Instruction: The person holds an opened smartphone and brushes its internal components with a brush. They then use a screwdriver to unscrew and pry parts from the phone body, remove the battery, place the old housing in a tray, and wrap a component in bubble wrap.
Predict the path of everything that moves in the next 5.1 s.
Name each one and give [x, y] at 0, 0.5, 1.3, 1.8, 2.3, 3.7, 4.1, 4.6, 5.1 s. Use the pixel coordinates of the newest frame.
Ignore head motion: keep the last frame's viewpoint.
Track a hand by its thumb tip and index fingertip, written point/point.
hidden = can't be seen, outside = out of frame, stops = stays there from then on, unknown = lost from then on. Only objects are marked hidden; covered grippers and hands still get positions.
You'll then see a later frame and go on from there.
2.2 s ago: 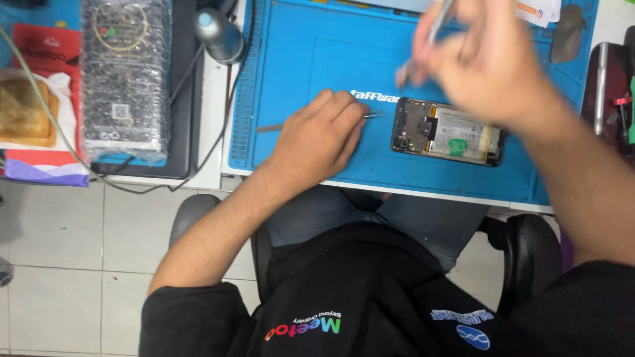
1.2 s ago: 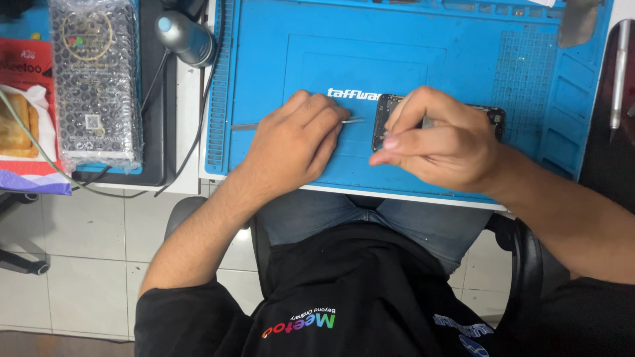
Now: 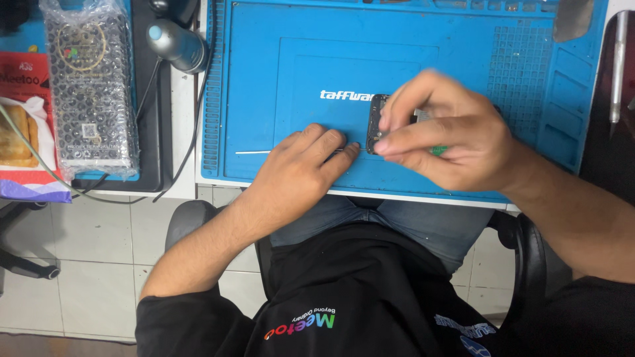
red-capped silver screwdriver: [385, 136] [395, 120] [380, 142] [379, 133] [399, 134] [420, 2] [426, 98] [418, 130] [419, 153]
metal tweezers: [296, 150] [297, 150] [280, 131] hidden hidden [312, 155] [297, 147] [294, 148] [294, 151]
left hand: [335, 172]/[354, 147] [339, 164]/[355, 147] [323, 133]/[336, 114] unknown
right hand: [391, 150]/[380, 143] [388, 143]/[384, 91] [381, 165]/[376, 149] [394, 147]/[378, 138] [401, 144]/[379, 127] [434, 24]/outside [412, 126]/[442, 53] [399, 157]/[424, 97] [424, 169]/[435, 155]

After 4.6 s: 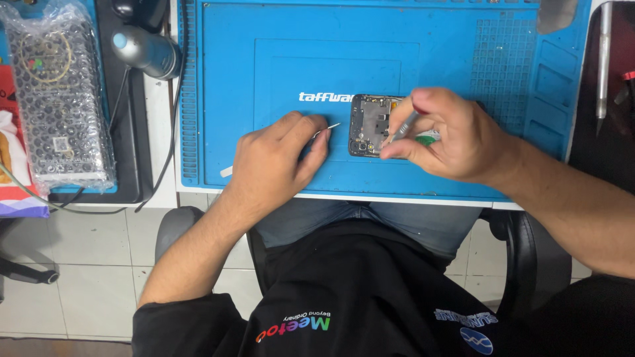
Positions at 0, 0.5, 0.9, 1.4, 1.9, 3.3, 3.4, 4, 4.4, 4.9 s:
red-capped silver screwdriver: [405, 127] [405, 151] [405, 149] [407, 149] [409, 149] outside [436, 8] [409, 101] [419, 101] [409, 123]
metal tweezers: [280, 149] [280, 152] [281, 149] [281, 150] [282, 150] [293, 146] [291, 146] [277, 150] stops
left hand: [326, 135]/[321, 129] [331, 138]/[318, 134] [329, 137]/[322, 131] [334, 138]/[332, 127] [333, 138]/[331, 127] [344, 137]/[342, 126] [342, 137]/[340, 126] [325, 139]/[324, 132] [329, 141]/[328, 134] [329, 143]/[326, 135]
right hand: [388, 153]/[408, 93] [411, 167]/[420, 154] [414, 165]/[413, 159] [420, 166]/[421, 161] [421, 167]/[416, 159] [421, 11]/outside [425, 28]/outside [391, 123]/[419, 74] [395, 125]/[429, 71] [384, 156]/[407, 125]

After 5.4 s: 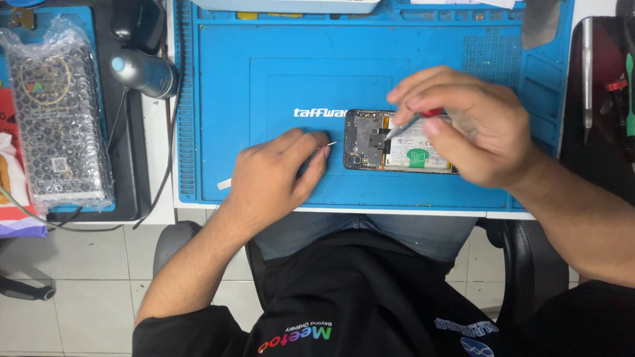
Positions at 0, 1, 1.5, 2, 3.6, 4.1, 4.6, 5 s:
red-capped silver screwdriver: [409, 124] [433, 89] [403, 49] [369, 4] [585, 71] stops
metal tweezers: [278, 164] [290, 145] [299, 130] [269, 115] [264, 108] stops
opened smartphone: [405, 142] [405, 142] [405, 142] [405, 142] [404, 123] [409, 131] [405, 141] [403, 137]
left hand: [325, 153]/[322, 145] [337, 149]/[339, 132] [338, 125]/[337, 109] [332, 96]/[316, 63] unknown
right hand: [410, 129]/[405, 111] [419, 94]/[443, 55] unknown

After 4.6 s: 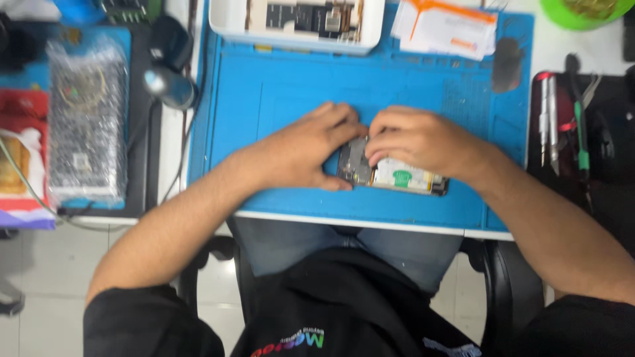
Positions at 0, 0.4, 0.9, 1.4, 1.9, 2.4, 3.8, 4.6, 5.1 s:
opened smartphone: [394, 168] [393, 165] [393, 164] [395, 169] [396, 166] [396, 162] [394, 152] [387, 146] [386, 164]
dark motherboard cover plate: [355, 162] [355, 158] [357, 157] [357, 159] [318, 72] [314, 63] [246, 11] stops
clear bubble wrap: [87, 127] [87, 127] [87, 127] [87, 127] [87, 127] [87, 127] [87, 127] [83, 89] [363, 86]
flat black product box: [87, 127] [87, 127] [87, 127] [87, 127] [87, 127] [87, 127] [87, 127] [83, 89] [365, 86]
left hand: [345, 193]/[368, 133] [343, 192]/[365, 134] [343, 189]/[365, 134] [349, 195]/[370, 133] [334, 110]/[318, 45] [327, 87]/[305, 49] [246, 29]/outside [142, 128]/[28, 61] [348, 139]/[402, 33]
right hand: [377, 162]/[372, 152] [379, 175]/[370, 160] [380, 179]/[368, 161] [380, 170]/[377, 160] [383, 156]/[381, 147] [377, 167]/[390, 160] [391, 130]/[390, 106] [399, 179]/[388, 109] [414, 105]/[411, 65]

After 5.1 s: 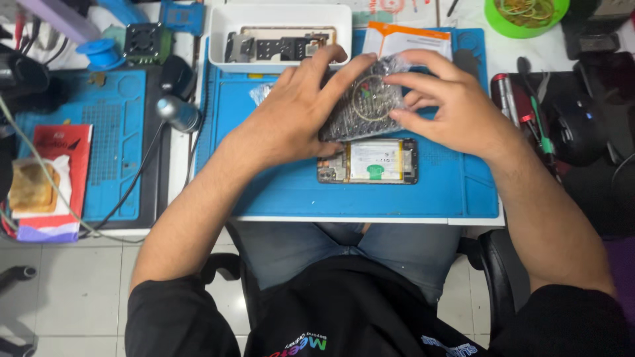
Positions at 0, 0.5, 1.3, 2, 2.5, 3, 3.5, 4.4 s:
clear bubble wrap: [342, 101] [341, 129] [329, 70] [340, 51] [322, 92] [301, 120] [336, 126] [336, 133]
flat black product box: [344, 101] [343, 129] [329, 70] [340, 51] [325, 92] [304, 120] [334, 124] [331, 128]
left hand: [338, 152]/[370, 55] [342, 174]/[379, 114] [322, 60]/[323, 34] [303, 64]/[316, 45] [329, 84]/[308, 40] [352, 109]/[332, 94] [347, 117]/[341, 101] [359, 130]/[355, 111]
right hand: [395, 116]/[387, 83] [403, 144]/[406, 127] [362, 164]/[370, 76] [384, 122]/[423, 91] [397, 118]/[399, 77] [362, 152]/[361, 105] [371, 143]/[366, 122] [370, 163]/[373, 145]

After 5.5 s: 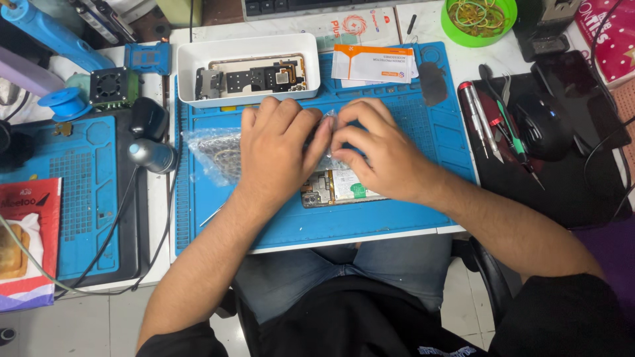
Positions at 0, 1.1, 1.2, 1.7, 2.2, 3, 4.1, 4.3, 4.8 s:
clear bubble wrap: [260, 151] [323, 164] [335, 134] [347, 130] [347, 134] [331, 123] [240, 88] [209, 124] [332, 229]
flat black product box: [263, 151] [320, 164] [331, 135] [341, 131] [343, 134] [322, 114] [403, 34] [394, 80] [393, 123]
left hand: [328, 125]/[317, 120] [288, 161]/[308, 130] [281, 142]/[289, 78] [345, 169]/[336, 76] [350, 172]/[352, 93] [293, 147]/[303, 67] [183, 58]/[202, 44] [143, 97]/[166, 65] [292, 202]/[298, 165]
right hand: [337, 157]/[340, 148] [321, 176]/[333, 162] [336, 161]/[337, 165] [354, 171]/[356, 130] [359, 163]/[358, 148] [363, 118]/[368, 104] [438, 16]/[407, 13] [404, 33]/[400, 58] [372, 264]/[335, 187]

